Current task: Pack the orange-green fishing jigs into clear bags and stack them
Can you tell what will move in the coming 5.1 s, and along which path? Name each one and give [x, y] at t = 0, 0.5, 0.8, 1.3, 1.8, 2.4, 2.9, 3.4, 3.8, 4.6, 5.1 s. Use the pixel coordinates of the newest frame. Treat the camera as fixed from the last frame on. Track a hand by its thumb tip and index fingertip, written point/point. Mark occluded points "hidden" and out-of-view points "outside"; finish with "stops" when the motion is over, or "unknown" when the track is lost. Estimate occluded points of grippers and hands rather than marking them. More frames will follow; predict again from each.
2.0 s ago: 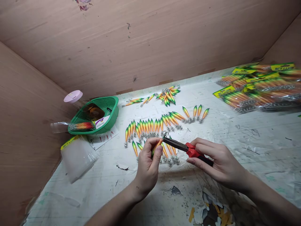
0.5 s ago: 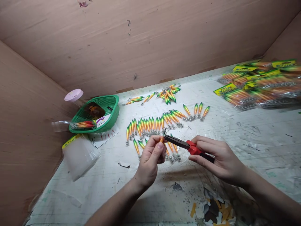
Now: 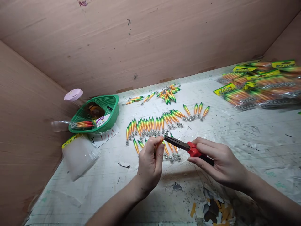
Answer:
red and black pliers: [192, 149] [193, 147] [193, 148] [208, 129] [223, 117] [228, 113] [228, 113] [225, 116] [218, 120] [196, 136] [195, 136]
orange-green fishing jig: [160, 143] [160, 140] [162, 142] [161, 139] [181, 141] stops
pair of orange-green fishing jigs: [149, 97] [149, 97] [149, 97] [149, 97] [149, 97] [149, 97] [151, 95] [151, 99] [156, 100] [177, 146] [190, 161]
left hand: [161, 146]/[164, 142] [163, 139]/[161, 143] [162, 139]/[164, 147] [167, 139]/[169, 138] [170, 123]/[179, 120] [148, 94]/[144, 92] [150, 93]/[147, 92] [156, 94]/[154, 94] [157, 95]/[156, 95] [172, 146]/[168, 142] [188, 154]/[185, 155]
right hand: [191, 156]/[198, 163] [192, 154]/[199, 159] [192, 155]/[197, 160] [205, 134]/[213, 141] [220, 121]/[229, 133] [223, 119]/[224, 120] [225, 120]/[224, 120] [222, 121]/[222, 123] [214, 125]/[214, 129] [197, 142]/[200, 149] [195, 143]/[198, 149]

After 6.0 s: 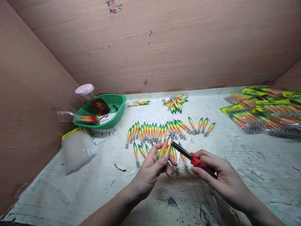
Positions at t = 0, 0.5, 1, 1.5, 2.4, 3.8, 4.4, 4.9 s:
red and black pliers: [195, 161] [194, 161] [195, 163] [196, 165] [196, 164] [261, 127] [280, 125] [281, 126]
pair of orange-green fishing jigs: [166, 150] [162, 152] [161, 152] [162, 154] [162, 154] [201, 156] [193, 157] [193, 157]
left hand: [169, 155]/[166, 151] [165, 155]/[165, 150] [163, 155]/[165, 150] [164, 157]/[166, 152] [165, 158]/[166, 153] [192, 156]/[197, 156] [181, 112]/[184, 110] [179, 104]/[174, 104]
right hand: [194, 166]/[199, 177] [192, 166]/[199, 177] [194, 168]/[199, 178] [194, 170]/[204, 180] [195, 171]/[201, 179] [264, 138]/[255, 134] [280, 138]/[271, 132] [280, 138]/[269, 131]

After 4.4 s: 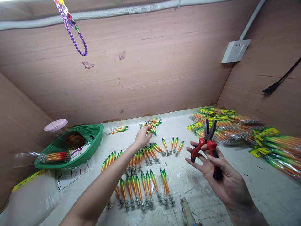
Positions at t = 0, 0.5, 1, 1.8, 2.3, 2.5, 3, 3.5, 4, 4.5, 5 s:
red and black pliers: [207, 143] [208, 144] [188, 157] [178, 169] [177, 174] [176, 176] [174, 176] [172, 182] [170, 181] [167, 185] [165, 184]
orange-green fishing jig: hidden [150, 126] [150, 133] [150, 157] [146, 163] [145, 164] [143, 168] [140, 172] [140, 173] [135, 171] [135, 168]
left hand: [153, 136]/[156, 134] [153, 128]/[149, 128] [151, 131]/[154, 132] [152, 163]/[155, 151] [147, 168]/[154, 155] [145, 170]/[154, 158] [144, 175]/[150, 162] [140, 180]/[149, 165] [140, 181]/[148, 164] [135, 173]/[146, 168] [133, 171]/[143, 168]
right hand: [209, 154]/[205, 149] [209, 154]/[204, 148] [185, 165]/[186, 165] [177, 177]/[180, 184] [176, 181]/[181, 190] [175, 183]/[182, 193] [173, 185]/[178, 193] [171, 190]/[177, 198] [170, 190]/[174, 198] [167, 194]/[172, 203] [165, 195]/[167, 201]

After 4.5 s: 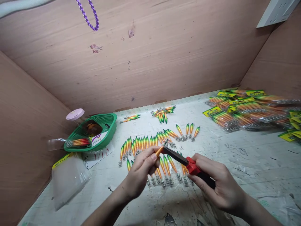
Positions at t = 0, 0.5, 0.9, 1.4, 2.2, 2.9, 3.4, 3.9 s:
left hand: [158, 154]/[167, 150] [158, 152]/[166, 150] [162, 158]/[164, 148] [161, 158]/[164, 149] [156, 160]/[162, 149] [156, 161]/[162, 150] [156, 161]/[163, 149] [159, 157]/[161, 150]
right hand: [192, 174]/[198, 181] [190, 174]/[193, 179] [190, 174]/[193, 180] [190, 177]/[197, 187] [188, 177]/[192, 184] [187, 176]/[193, 183] [187, 175]/[193, 184] [188, 172]/[193, 179]

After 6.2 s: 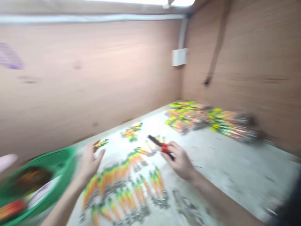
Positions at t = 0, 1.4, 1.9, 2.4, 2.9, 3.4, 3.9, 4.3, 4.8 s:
red and black pliers: [164, 148] [159, 153] [157, 155] [169, 189] outside outside outside outside outside
orange-green fishing jig: hidden [86, 161] outside outside outside outside outside outside [156, 184]
orange-green fishing jig: hidden [95, 157] outside stops
pair of orange-green fishing jigs: hidden [83, 157] outside outside stops
right hand: [157, 153]/[157, 155] [156, 158]/[160, 160] [155, 160]/[162, 162] [166, 212]/[170, 205] outside outside outside outside outside

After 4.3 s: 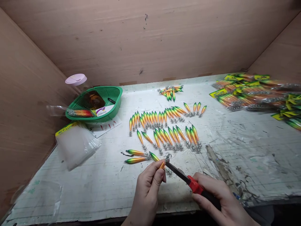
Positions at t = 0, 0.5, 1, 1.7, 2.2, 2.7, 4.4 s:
red and black pliers: [194, 185] [203, 177] [215, 180] [206, 189] [205, 188] [203, 189] [186, 185]
orange-green fishing jig: [162, 166] [202, 134] [205, 133] stops
orange-green fishing jig: [155, 158] [155, 158] [162, 163] [169, 159] [173, 160] [167, 163] [207, 129]
left hand: [164, 170]/[170, 164] [201, 133]/[203, 136] [166, 155]/[171, 157] [172, 158]/[170, 163] [176, 160]/[176, 167] [172, 164]/[176, 163] [148, 159]/[145, 166]
right hand: [195, 195]/[201, 204] [207, 183]/[203, 180] [215, 188]/[211, 182] [205, 199]/[203, 199] [204, 198]/[203, 200] [201, 198]/[201, 202] [187, 193]/[188, 193]

